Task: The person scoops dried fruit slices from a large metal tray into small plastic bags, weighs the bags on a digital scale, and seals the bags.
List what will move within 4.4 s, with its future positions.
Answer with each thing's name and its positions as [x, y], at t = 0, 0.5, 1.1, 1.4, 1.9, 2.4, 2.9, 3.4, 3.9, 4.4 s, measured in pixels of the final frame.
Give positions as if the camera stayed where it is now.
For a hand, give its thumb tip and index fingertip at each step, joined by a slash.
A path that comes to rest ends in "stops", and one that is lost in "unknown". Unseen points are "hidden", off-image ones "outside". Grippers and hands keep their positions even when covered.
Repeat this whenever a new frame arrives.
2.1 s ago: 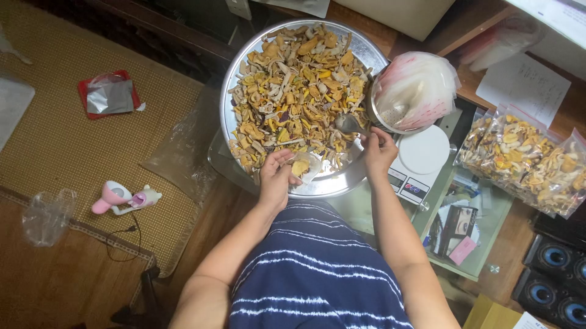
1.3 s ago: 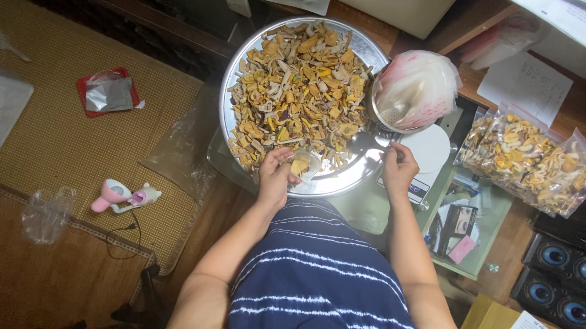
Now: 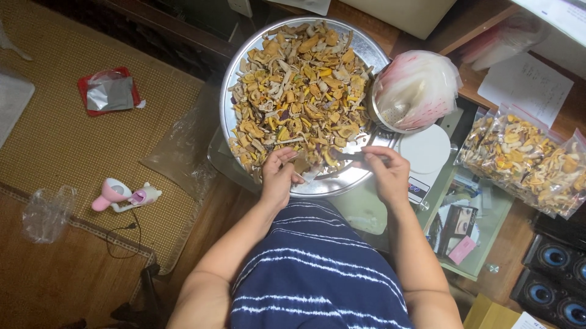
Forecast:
metal spoon: [346, 156] [340, 149] [339, 163] [340, 167] [349, 164] stops
small zip bag of dried fruit: [304, 164] [304, 165] [309, 163] [319, 172] [370, 176] [420, 148] stops
left hand: [292, 166]/[290, 149] [289, 165]/[287, 148] [290, 157]/[294, 137] [307, 169]/[311, 149] [340, 172]/[341, 153] [327, 171]/[331, 163] [325, 171]/[329, 164] [324, 173]/[329, 168] stops
right hand: [366, 155]/[366, 149] [372, 162]/[366, 155] [348, 176]/[349, 170] [346, 182]/[351, 171] [393, 182]/[395, 167] [428, 175]/[430, 172] [398, 199]/[401, 196] [387, 189]/[386, 186] [395, 182]/[397, 178] [389, 170]/[388, 178]

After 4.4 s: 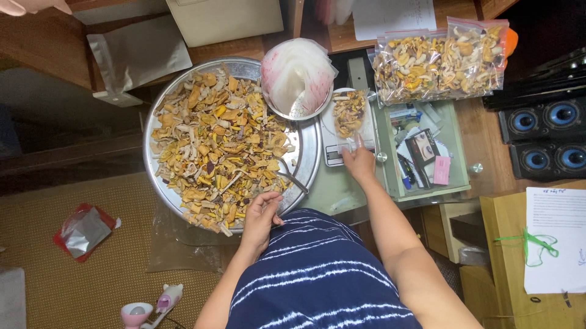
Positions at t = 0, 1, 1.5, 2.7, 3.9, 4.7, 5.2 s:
small zip bag of dried fruit: [350, 117] [361, 121] [287, 189] [266, 201] [245, 198] [251, 191] [285, 199]
left hand: [276, 200]/[278, 193] [286, 200]/[287, 193] [246, 186]/[288, 185] [268, 208]/[261, 192] [231, 208]/[223, 192] [235, 204]/[228, 190] [273, 204]/[269, 191]
right hand: [339, 150]/[345, 156] [361, 136]/[359, 135] [310, 205]/[307, 207] [294, 205]/[283, 196] [279, 183]/[272, 178] [275, 174]/[274, 164] [302, 187]/[296, 181]

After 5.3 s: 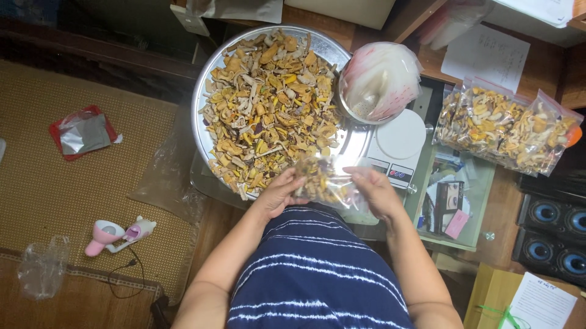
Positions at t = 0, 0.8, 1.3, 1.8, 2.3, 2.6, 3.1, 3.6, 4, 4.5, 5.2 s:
small zip bag of dried fruit: [328, 185] [408, 140] [403, 144] [403, 144] [414, 158] [340, 199] [341, 201] [345, 208] [347, 212] [338, 194] [316, 165]
left hand: [305, 178]/[303, 171] [288, 168]/[291, 165] [286, 168]/[289, 167] [286, 169]/[289, 168] [297, 173]/[295, 168] [336, 197]/[334, 159] [335, 199]/[338, 188] [342, 210]/[343, 198] [349, 214]/[350, 206] [337, 213]/[342, 177] [321, 185]/[314, 167]
right hand: [355, 178]/[348, 171] [420, 159]/[417, 162] [419, 180]/[398, 183] [407, 174]/[394, 179] [416, 162]/[419, 154] [368, 202]/[363, 196] [356, 206]/[360, 199] [354, 209]/[358, 205] [355, 213]/[357, 210] [358, 192]/[361, 192] [330, 183]/[338, 160]

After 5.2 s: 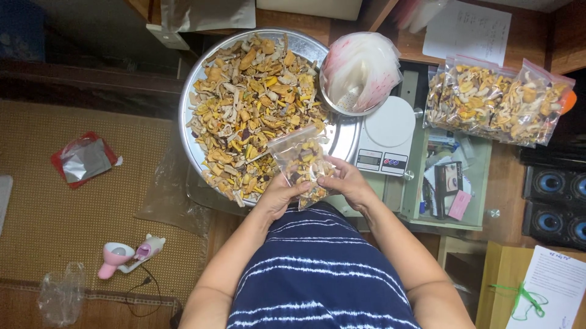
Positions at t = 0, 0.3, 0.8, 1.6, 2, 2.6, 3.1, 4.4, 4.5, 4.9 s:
small zip bag of dried fruit: [303, 165] [307, 158] [304, 167] [310, 170] [308, 170] [324, 168] [468, 83] [486, 77] stops
small zip bag of dried fruit: [538, 102] [538, 102] [538, 102] [538, 102] [538, 102] [538, 102] [538, 102] [501, 98] [503, 96] [511, 91]
left hand: [309, 185]/[301, 168] [255, 158]/[271, 163] [270, 165]/[290, 171] [304, 166]/[306, 160] [295, 170]/[293, 160] [295, 163]/[297, 159] [280, 174]/[287, 170] stops
right hand: [317, 182]/[325, 158] [322, 171]/[325, 148] [316, 175]/[315, 156] [328, 191]/[325, 180] [326, 191]/[322, 181] [341, 182]/[337, 175] [457, 108]/[455, 99] [463, 123]/[464, 129] [465, 119]/[467, 124] [456, 117]/[454, 118]

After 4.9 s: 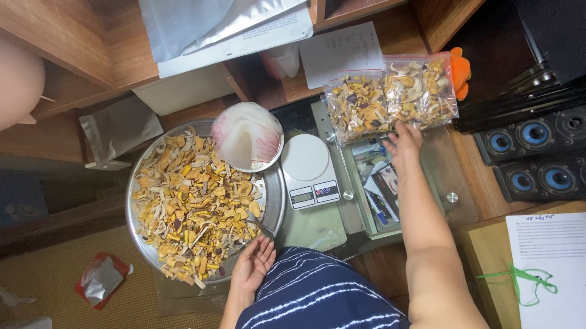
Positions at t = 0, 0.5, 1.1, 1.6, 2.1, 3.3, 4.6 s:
small zip bag of dried fruit: [419, 90] [420, 91] [416, 98] [418, 96] [409, 95] [395, 98] [386, 96]
left hand: [255, 241]/[263, 237] [255, 241]/[263, 236] [266, 238]/[272, 234] stops
right hand: [399, 123]/[401, 123] [382, 127]/[388, 120] [406, 120]/[413, 123] [407, 103]/[420, 105] [411, 103]/[409, 100] [398, 97]/[399, 100] [378, 110]/[381, 88]

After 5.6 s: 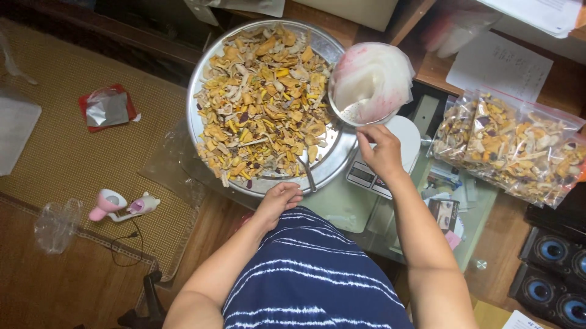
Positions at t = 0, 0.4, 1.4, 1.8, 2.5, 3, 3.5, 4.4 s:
empty clear zip bag: hidden hidden hidden hidden [291, 157] [289, 172] [269, 174] [263, 170]
left hand: [297, 190]/[298, 186] [269, 171]/[272, 167] [265, 176]/[269, 171] [267, 184]/[271, 178] [294, 202]/[286, 181] [282, 197]/[286, 191] [276, 185]/[277, 189] [273, 191]/[266, 170]
right hand: [359, 135]/[357, 130] [312, 146]/[311, 143] [378, 76]/[393, 81] [390, 78]/[392, 79] [315, 157]/[315, 156] [311, 173]/[312, 174] [274, 207]/[281, 181] [273, 195]/[273, 189]

